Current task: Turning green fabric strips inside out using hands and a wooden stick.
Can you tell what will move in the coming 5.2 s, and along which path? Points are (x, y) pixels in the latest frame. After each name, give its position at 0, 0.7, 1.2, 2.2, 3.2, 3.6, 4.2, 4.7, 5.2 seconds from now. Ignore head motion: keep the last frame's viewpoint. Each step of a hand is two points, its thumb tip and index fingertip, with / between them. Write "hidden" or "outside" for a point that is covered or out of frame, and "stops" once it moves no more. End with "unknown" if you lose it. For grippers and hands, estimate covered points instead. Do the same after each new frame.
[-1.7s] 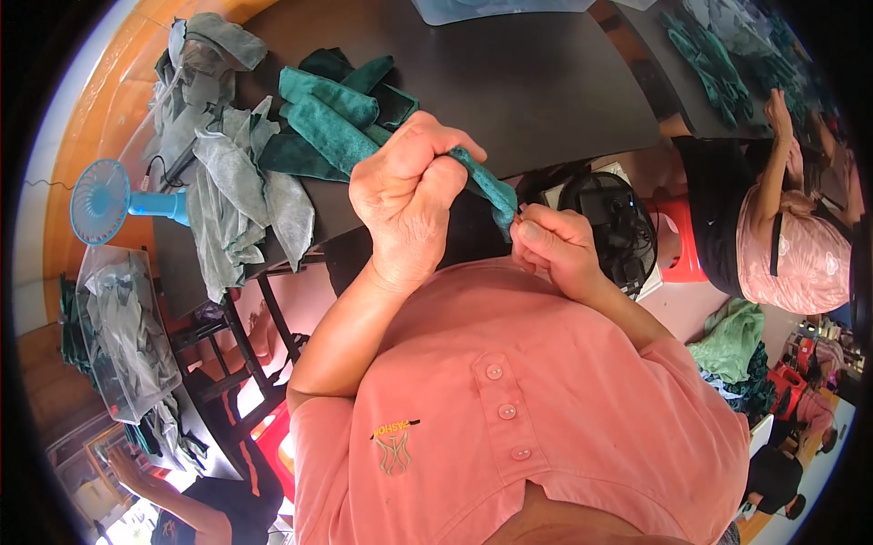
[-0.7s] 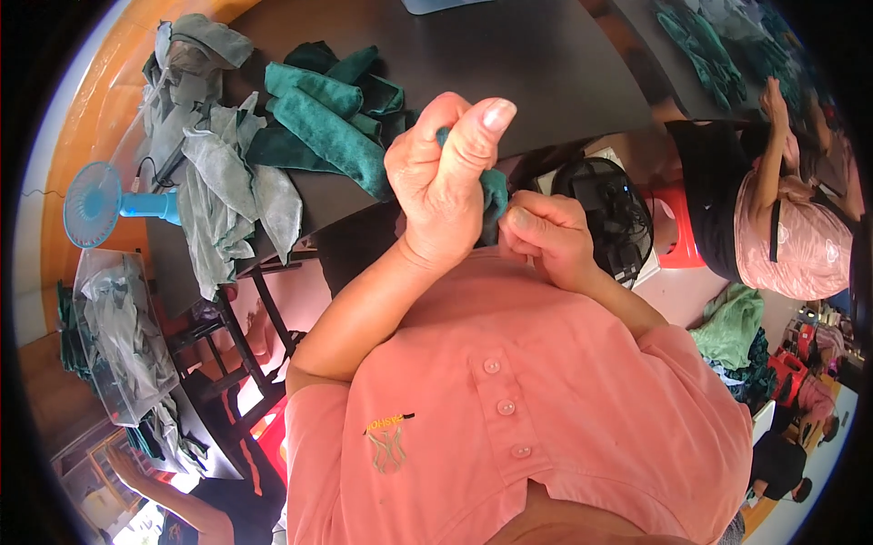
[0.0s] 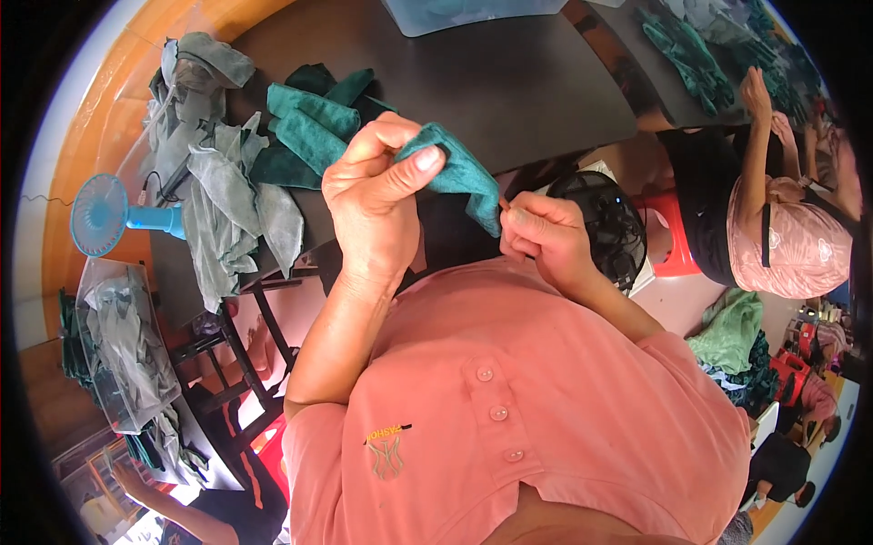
green velvet fabric strip: (458, 166) (478, 176) (539, 88) (493, 37) (438, 40) stops
green velvet fabric strip: (311, 140) (311, 140) (311, 140) (311, 140) (311, 140) (309, 187) (300, 186) (312, 170) (321, 162)
thin wooden stick: (503, 203) (421, 55) (470, 32) (511, 17) (446, 117) (412, 193) (391, 228) (383, 222) (402, 184)
left hand: (436, 153)/(425, 137) (476, 134)/(463, 120) (469, 111)/(452, 141) (426, 63)/(399, 58) (358, 156)/(334, 176) (305, 192)/(305, 202) (311, 207)/(309, 201) (342, 229)/(329, 218) (370, 181)/(339, 141)
right hand: (512, 209)/(520, 244) (488, 138)/(500, 103) (581, 24)/(591, 34) (533, 22)/(542, 17) (486, 131)/(490, 161) (448, 212)/(452, 232) (414, 241)/(423, 259) (386, 225)/(392, 246) (423, 192)/(417, 215)

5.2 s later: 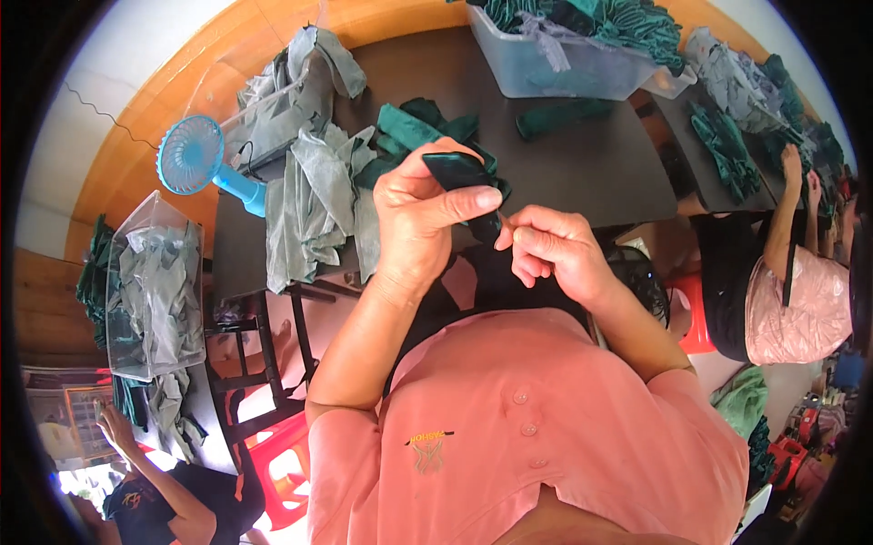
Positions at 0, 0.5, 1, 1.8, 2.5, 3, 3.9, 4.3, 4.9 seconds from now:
green velvet fabric strip: (467, 180) (496, 184) (503, 211) (507, 221) (508, 223) (504, 221) (520, 226) (530, 231) (532, 229)
thin wooden stick: (502, 219) hidden hidden (544, 237) (538, 241) (542, 233) (545, 242) hidden hidden
left hand: (496, 207)/(480, 169) (540, 201)/(512, 175) (465, 183)/(460, 174) (473, 200)/(486, 185) (476, 192)/(475, 171) (472, 196)/(471, 175) (498, 203)/(497, 184) (509, 213)/(514, 196) (501, 217)/(522, 197)
right hand: (519, 230)/(506, 248) (521, 235)/(515, 253) (547, 236)/(534, 250) (556, 243)/(548, 244) (548, 242)/(541, 258) (550, 243)/(553, 243) (552, 248)/(547, 250) (553, 253)/(547, 254) (549, 259)/(543, 274)

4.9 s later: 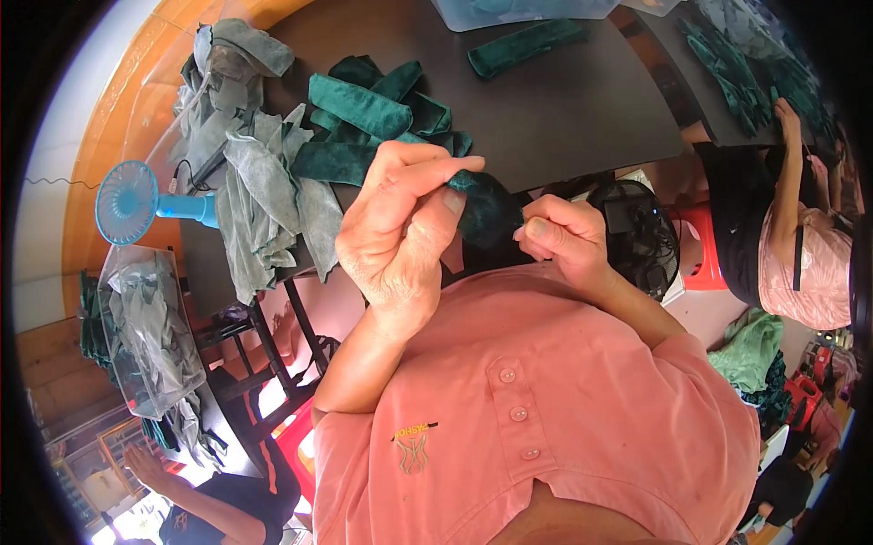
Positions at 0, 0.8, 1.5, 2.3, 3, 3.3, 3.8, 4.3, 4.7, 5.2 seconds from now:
green velvet fabric strip: (487, 208) (487, 221) (484, 217) (480, 224) (531, 181) (536, 150) (518, 203) (493, 190) (510, 186) (504, 195)
thin wooden stick: hidden hidden hidden (509, 236) (548, 187) (544, 193) (537, 202) (531, 211) (542, 207) (541, 217)
left hand: (448, 194)/(469, 166) (447, 204)/(471, 196) (452, 200)/(450, 207) (455, 211)/(474, 184) (595, 322)/(608, 306) (587, 314)/(581, 302) (576, 220)/(553, 208) (472, 184)/(460, 158) (486, 204)/(475, 139) (478, 188)/(480, 161)
right hand: (529, 223)/(525, 238) (529, 238)/(554, 262) (524, 231)/(526, 258) (521, 246)/(526, 269) (557, 205)/(564, 219) (574, 188)/(565, 200) (524, 245)/(535, 265) (544, 222)/(542, 245) (551, 214)/(549, 234) (549, 222)/(541, 225)

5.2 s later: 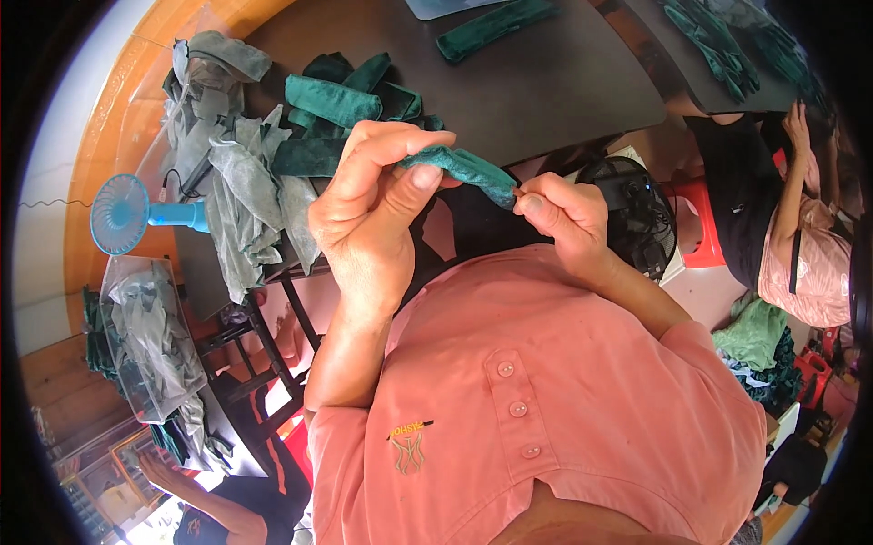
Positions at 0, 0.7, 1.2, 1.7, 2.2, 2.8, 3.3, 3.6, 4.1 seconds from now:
green velvet fabric strip: (467, 169) (457, 176) (465, 192) (468, 179) (472, 185) (475, 234) (524, 158) (533, 116) (513, 34)
thin wooden stick: (518, 193) (502, 203) (510, 207) hidden hidden (440, 113) (573, 70) (626, 62) outside
left hand: (439, 165)/(438, 138) (428, 161)/(431, 168) (425, 178)/(435, 182) (438, 173)/(452, 170) (489, 174)/(464, 157) (485, 167)/(474, 147) (473, 123)/(522, 165) (487, 141)/(500, 187) (459, 46)/(440, 66)
right hand: (526, 198)/(520, 202) (509, 206)/(509, 217) (513, 212)/(515, 224) (513, 203)/(528, 237) (525, 199)/(528, 228) (477, 166)/(490, 132) (551, 47)/(565, 48) (585, 49)/(596, 57) (554, 1)/(563, 2)

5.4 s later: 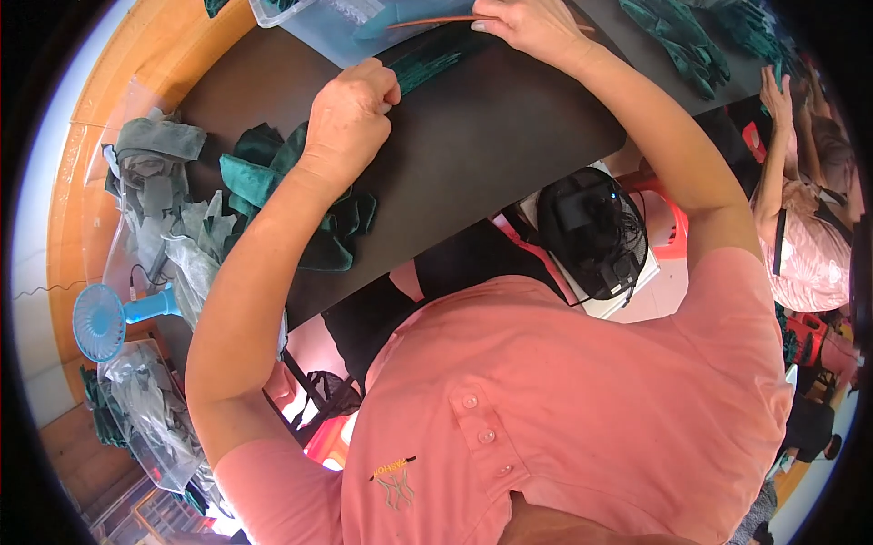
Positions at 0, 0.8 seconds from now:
green velvet fabric strip: (431, 56) (413, 69)
thin wooden stick: (477, 18) (429, 166)
left hand: (379, 102)/(388, 93) (285, 183)/(272, 208)
right hand: (479, 27)/(492, 17) (446, 177)/(454, 218)

